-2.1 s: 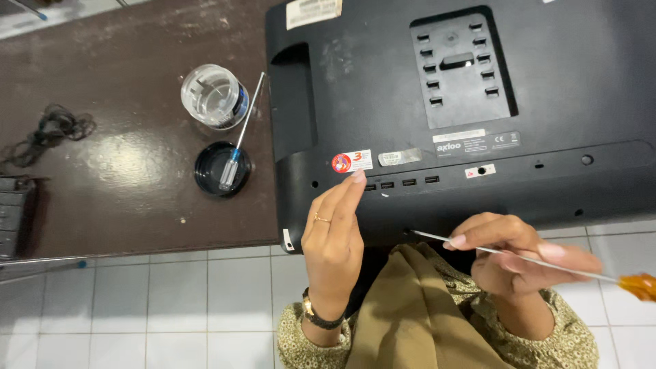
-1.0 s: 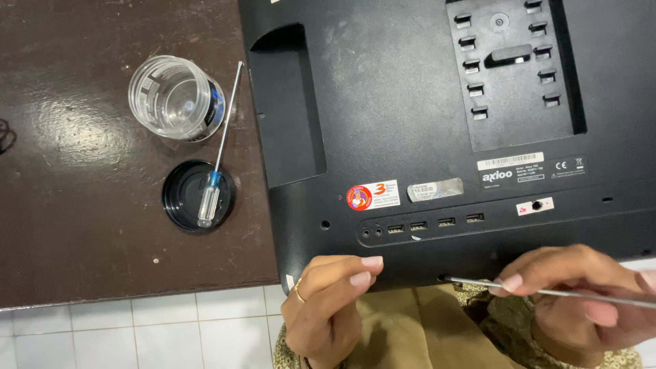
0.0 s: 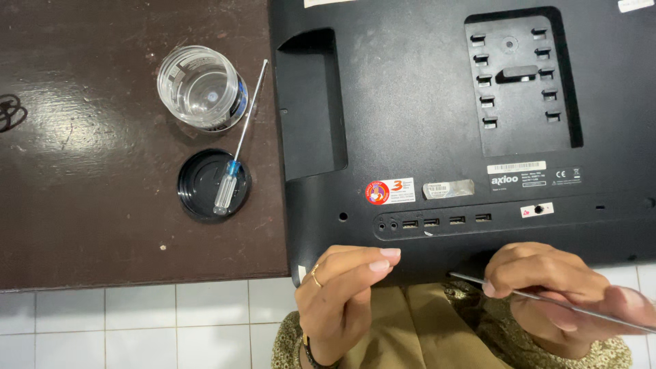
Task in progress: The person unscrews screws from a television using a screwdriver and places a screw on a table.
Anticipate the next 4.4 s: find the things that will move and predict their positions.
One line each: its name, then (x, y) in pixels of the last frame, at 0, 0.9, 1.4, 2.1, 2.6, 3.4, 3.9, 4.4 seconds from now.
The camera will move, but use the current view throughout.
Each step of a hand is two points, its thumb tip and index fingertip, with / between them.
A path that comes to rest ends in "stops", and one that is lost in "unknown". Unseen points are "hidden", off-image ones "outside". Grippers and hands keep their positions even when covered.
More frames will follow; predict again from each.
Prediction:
orange-handled screwdriver: (594, 315) (554, 299) (594, 249) (544, 296) (630, 256) outside outside outside
left hand: (359, 274)/(383, 269) (452, 305)/(459, 263) (471, 293)/(485, 249) (482, 310)/(487, 275) (442, 278)/(442, 235) (429, 274)/(431, 246) stops
right hand: (556, 297)/(592, 290) (467, 304)/(486, 304) (529, 342)/(498, 269) (484, 322)/(502, 302) (524, 279)/(517, 255) (551, 292)/(557, 279) (546, 296)/(551, 283) (537, 303)/(549, 294)

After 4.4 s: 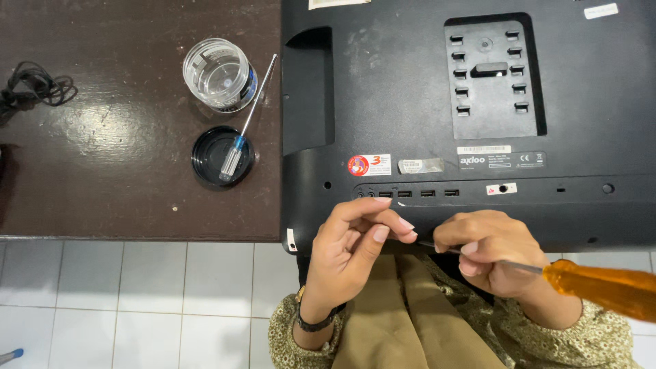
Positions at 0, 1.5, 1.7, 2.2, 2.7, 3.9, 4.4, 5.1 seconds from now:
orange-handled screwdriver: (559, 275) (476, 194) (474, 225) (474, 239) (494, 218) (449, 211) (462, 217) (473, 213)
left hand: (381, 230)/(386, 205) (421, 252)/(429, 207) (418, 261)/(433, 201) (425, 273)/(439, 222) (436, 261)/(432, 226) (413, 280)/(413, 233) (413, 273)/(417, 231) (414, 269)/(420, 223)
right hand: (468, 258)/(481, 252) (448, 254)/(429, 225) (436, 256)/(432, 245) (437, 273)/(428, 245) (439, 242)/(432, 242) (415, 273)/(409, 258) (415, 274)/(416, 250) (421, 268)/(413, 250)

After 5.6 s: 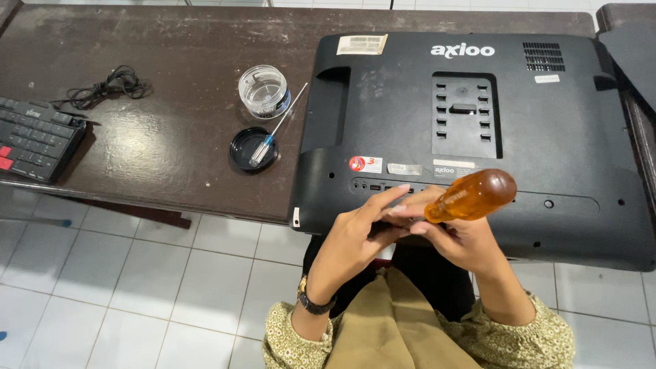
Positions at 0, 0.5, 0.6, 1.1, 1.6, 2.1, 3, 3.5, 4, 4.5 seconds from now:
orange-handled screwdriver: (444, 209) (436, 210) (440, 200) (425, 186) (426, 213) (445, 188) (454, 186) (463, 198) (440, 184) (481, 193)
left hand: (404, 231)/(407, 187) (398, 230)/(406, 180) (399, 230)/(405, 178) (395, 225)/(413, 197) (400, 233)/(412, 227) (406, 229)/(411, 226) (427, 232)/(427, 222) (449, 220)/(431, 220) (442, 233)/(450, 201) (440, 231)/(449, 214)
right hand: (406, 229)/(397, 216) (403, 225)/(405, 219) (403, 225)/(406, 213) (453, 188)/(428, 122) (433, 233)/(421, 187) (448, 195)/(456, 138) (435, 217)/(439, 158) (457, 218)/(517, 142) (434, 199)/(462, 130) (431, 208)/(526, 98)

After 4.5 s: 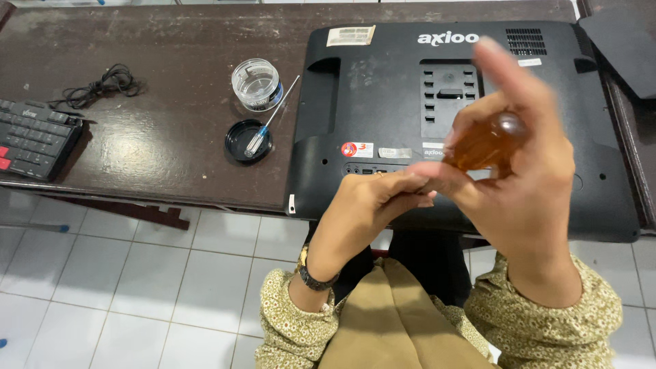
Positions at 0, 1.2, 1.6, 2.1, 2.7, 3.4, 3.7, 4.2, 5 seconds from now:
orange-handled screwdriver: (459, 156) (466, 157) (454, 158) (432, 162) (428, 175) (502, 151) (547, 144) (561, 160) (547, 179)
small dark screw: hidden hidden hidden hidden hidden (388, 207) (402, 186) hidden hidden
left hand: (426, 200)/(434, 184) (426, 204)/(415, 193) (400, 206)/(417, 192) (408, 207)/(404, 190) (405, 207)/(395, 200) (362, 190)/(355, 160) (396, 196)/(381, 161) (393, 169)/(390, 163) (277, 84)/(282, 76)
right hand: (411, 168)/(490, 55) (419, 155)/(493, 68) (403, 164)/(428, 84) (396, 158)/(405, 159) (396, 196)/(403, 187) (440, 183)/(442, 172) (492, 158)/(490, 159) (521, 162)/(517, 165) (511, 171)/(514, 173)

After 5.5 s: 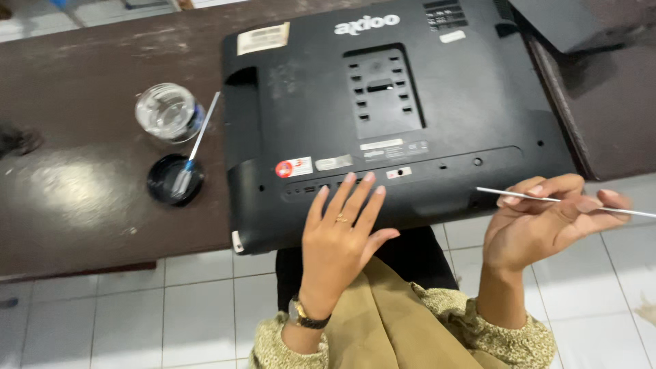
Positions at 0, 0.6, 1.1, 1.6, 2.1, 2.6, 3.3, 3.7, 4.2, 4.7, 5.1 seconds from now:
orange-handled screwdriver: (605, 209) (627, 175) (564, 189) (560, 182) (583, 169) (589, 165) (583, 166) (582, 188) (593, 160) (601, 171) (580, 148)
left hand: (401, 230)/(382, 191) (401, 225)/(382, 190) (404, 224)/(383, 191) (451, 200)/(467, 176) (485, 183)/(508, 147) (489, 188)/(508, 153) (476, 194)/(508, 163) (488, 196)/(511, 168) (493, 193)/(515, 167) (511, 205)/(490, 193) (515, 201)/(494, 188)
right hand: (586, 195)/(588, 193) (552, 190)/(556, 160) (516, 192)/(488, 170) (488, 198)/(504, 191) (512, 183)/(512, 190) (513, 181)/(514, 189) (517, 187)/(507, 187) (491, 203)/(512, 192) (561, 189)/(616, 144) (515, 161)/(567, 146) (515, 175)/(560, 152)

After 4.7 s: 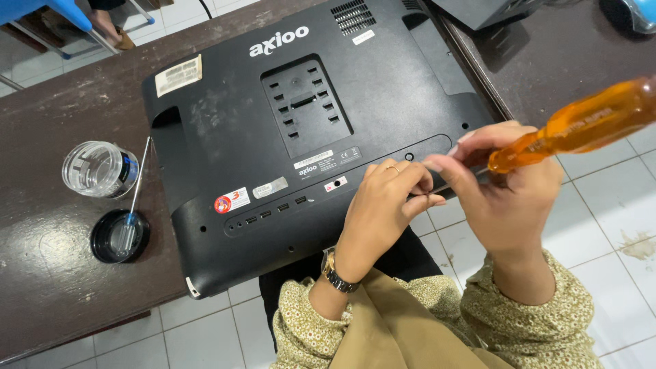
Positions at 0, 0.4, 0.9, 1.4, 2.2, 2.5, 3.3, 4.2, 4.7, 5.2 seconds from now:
orange-handled screwdriver: (507, 159) (486, 139) (476, 132) (481, 132) (531, 118) (540, 118) (582, 96) (191, 114) (199, 75) (306, 4)
small dark screw: hidden hidden hidden hidden (419, 192) (419, 192) (418, 179) hidden hidden hidden
left hand: (443, 201)/(424, 192) (443, 199)/(426, 187) (433, 192)/(428, 186) (420, 187)/(430, 181) (418, 168)/(402, 124) (415, 170)/(407, 131) (425, 192)/(418, 150) (80, 173)/(93, 184) (80, 156)/(86, 156) (156, 124)/(155, 102)
right hand: (425, 165)/(466, 144) (434, 176)/(465, 148) (433, 171)/(434, 142) (444, 176)/(439, 132) (461, 162)/(459, 162) (467, 162)/(467, 162) (509, 129)/(501, 130) (120, 123)/(126, 119) (147, 92)/(150, 92) (211, 6)/(221, 7)

